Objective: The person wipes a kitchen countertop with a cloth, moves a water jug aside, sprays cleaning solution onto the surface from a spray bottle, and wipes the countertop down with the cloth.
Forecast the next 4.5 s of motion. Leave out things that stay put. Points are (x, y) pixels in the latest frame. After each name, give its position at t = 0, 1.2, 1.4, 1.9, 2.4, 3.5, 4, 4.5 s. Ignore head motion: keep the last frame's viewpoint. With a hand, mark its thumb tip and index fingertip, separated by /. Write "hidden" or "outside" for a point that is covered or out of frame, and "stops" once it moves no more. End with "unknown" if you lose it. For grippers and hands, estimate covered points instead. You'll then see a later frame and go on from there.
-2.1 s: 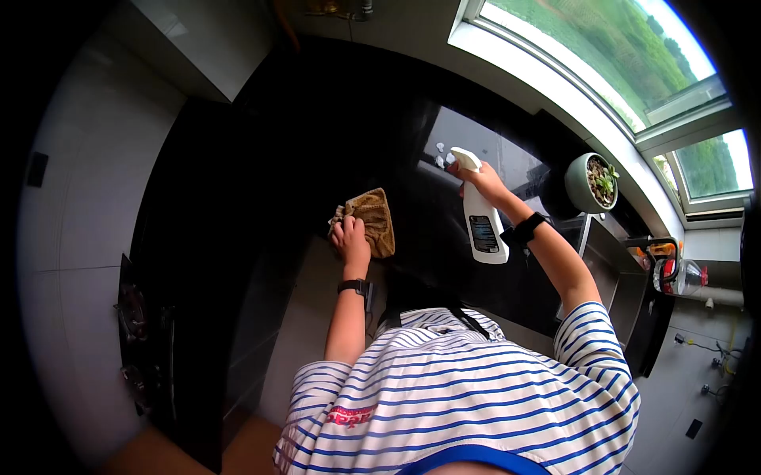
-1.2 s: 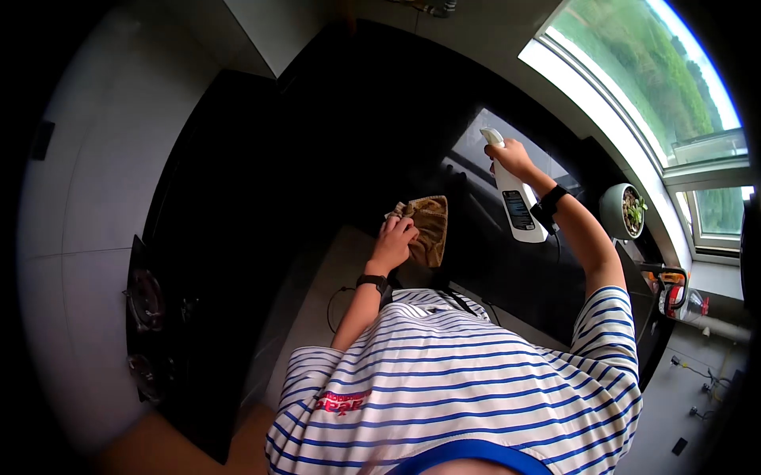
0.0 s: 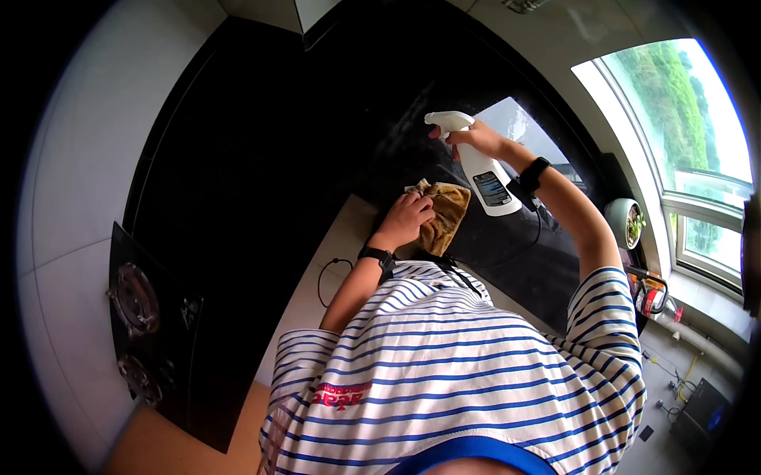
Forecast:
white spray bottle: (482, 170) (529, 179) (534, 186) (549, 213) (522, 220) (523, 209) (524, 210) (560, 244)
right hand: (448, 139)/(435, 136) (511, 159)/(501, 142) (517, 165)/(512, 151) (522, 171)/(513, 164) (482, 189)/(467, 190) (489, 171)/(483, 167) (489, 174)/(486, 178) (528, 216)/(522, 209)

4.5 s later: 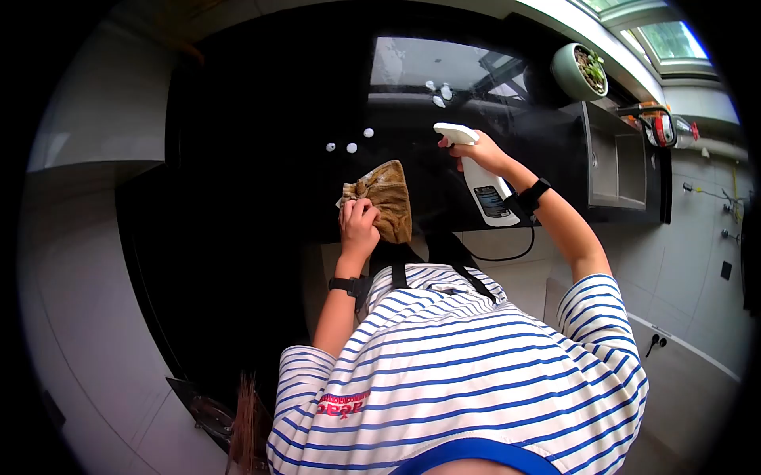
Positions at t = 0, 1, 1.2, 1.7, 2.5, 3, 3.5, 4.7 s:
brown cleaning cloth: (385, 198) (584, 212) (609, 217) (624, 198) (636, 209) (637, 208) (630, 195) (609, 191)
white spray bottle: (482, 179) (601, 255) (604, 256) (667, 233) (672, 152) (668, 145) stops
left hand: (368, 221)/(375, 217) (574, 213)/(582, 204) (601, 214)/(609, 209) (618, 198)/(622, 193) (636, 221)/(638, 213) (636, 218)/(638, 209) (627, 205)/(629, 197) (605, 202)/(608, 193)
right hand: (453, 151)/(443, 147) (597, 250)/(594, 240) (600, 248)/(599, 238) (669, 227)/(672, 221) (681, 144)/(679, 144) (672, 144)/(674, 144) (639, 119)/(636, 110) (636, 139)/(638, 142)

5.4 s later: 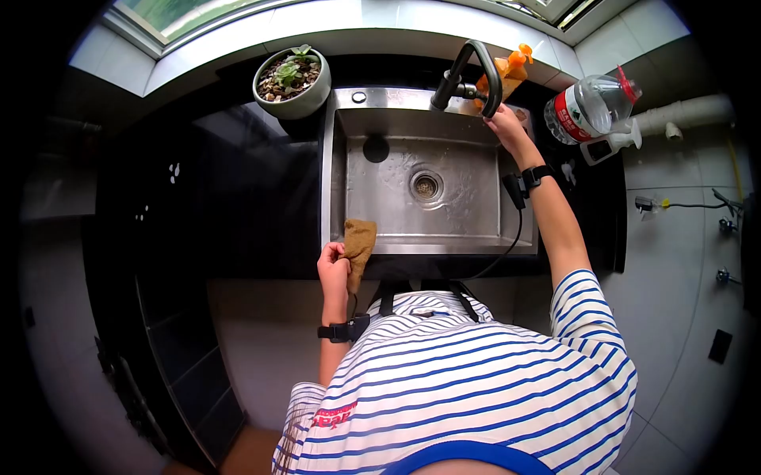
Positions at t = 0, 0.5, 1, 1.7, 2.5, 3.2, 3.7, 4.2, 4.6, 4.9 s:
brown cleaning cloth: (358, 248) (390, 267) (453, 259) (303, 298) (212, 237) (162, 219) (195, 229) (229, 255) (301, 264) (328, 268)
left hand: (345, 264)/(342, 251) (377, 281)/(377, 269) (444, 281)/(447, 263) (305, 299)/(309, 287) (216, 270)/(206, 252) (166, 244)/(153, 233) (188, 252)/(185, 234) (209, 269)/(217, 254) (277, 276)/(286, 259) (303, 279)/(314, 262)
right hand: (481, 115)/(474, 98) (473, 232)/(470, 220) (455, 246)/(455, 240) (294, 308)/(298, 298) (219, 254)/(211, 232) (161, 237)/(156, 224) (185, 243)/(189, 225) (212, 263)/(222, 248) (279, 274)/(290, 259) (305, 276)/(317, 261)

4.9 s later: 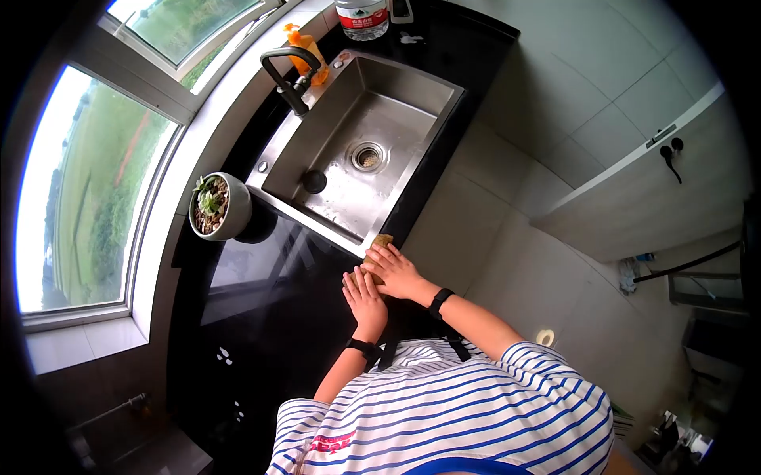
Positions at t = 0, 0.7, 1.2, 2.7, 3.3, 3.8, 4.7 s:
brown cleaning cloth: (376, 261) (444, 143) (474, 97) (429, 41) (441, 47) (406, 40) (413, 37)
left hand: (374, 292)/(363, 271) (445, 176)/(436, 153) (473, 124)/(467, 103) (440, 50)/(428, 39) (450, 56)/(439, 47) (414, 45)/(404, 37) (426, 44)/(415, 36)
right hand: (370, 286)/(363, 265) (444, 164)/(433, 144) (477, 111)/(467, 95) (414, 37)/(410, 36) (426, 44)/(422, 43) (386, 39)/(384, 39) (398, 35)/(395, 36)

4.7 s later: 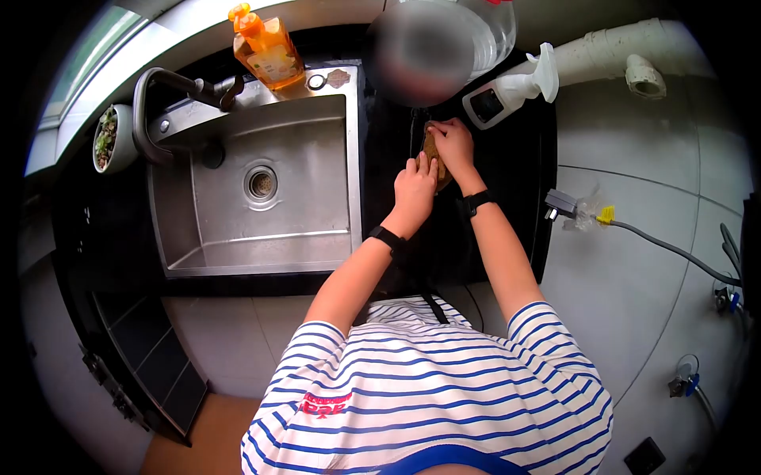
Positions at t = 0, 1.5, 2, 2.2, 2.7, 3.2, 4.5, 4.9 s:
brown cleaning cloth: (435, 154) (422, 191) (427, 144) (430, 157) (434, 245) (484, 251) (437, 273) (441, 242)
left hand: (424, 183)/(433, 159) (424, 223)/(426, 201) (425, 178)/(428, 153) (422, 186)/(426, 161) (403, 260)/(419, 244) (431, 278)/(461, 273) (379, 241)/(384, 229) (398, 249)/(409, 227)
right hand: (431, 128)/(430, 123) (419, 165)/(419, 165) (423, 116)/(425, 114) (427, 128)/(428, 128) (448, 219)/(448, 217) (515, 259)/(520, 252) (492, 263)/(489, 256) (460, 253)/(480, 232)

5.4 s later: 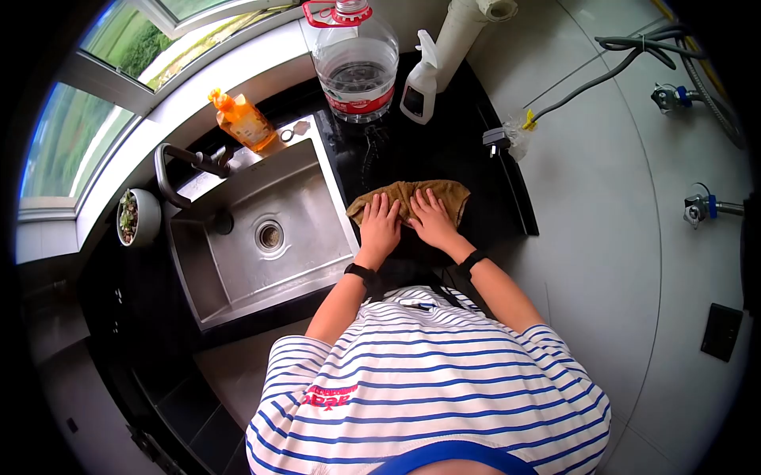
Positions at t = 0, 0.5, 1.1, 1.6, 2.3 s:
brown cleaning cloth: (408, 201) (385, 145) (416, 201) (400, 161) (400, 167)
left hand: (398, 220)/(396, 199) (365, 159)/(373, 139) (396, 217)/(405, 203) (385, 162)/(387, 149) (385, 172)/(386, 158)
right hand: (410, 221)/(411, 197) (388, 161)/(385, 144) (423, 230)/(419, 213) (398, 181)/(397, 165) (406, 194)/(401, 177)

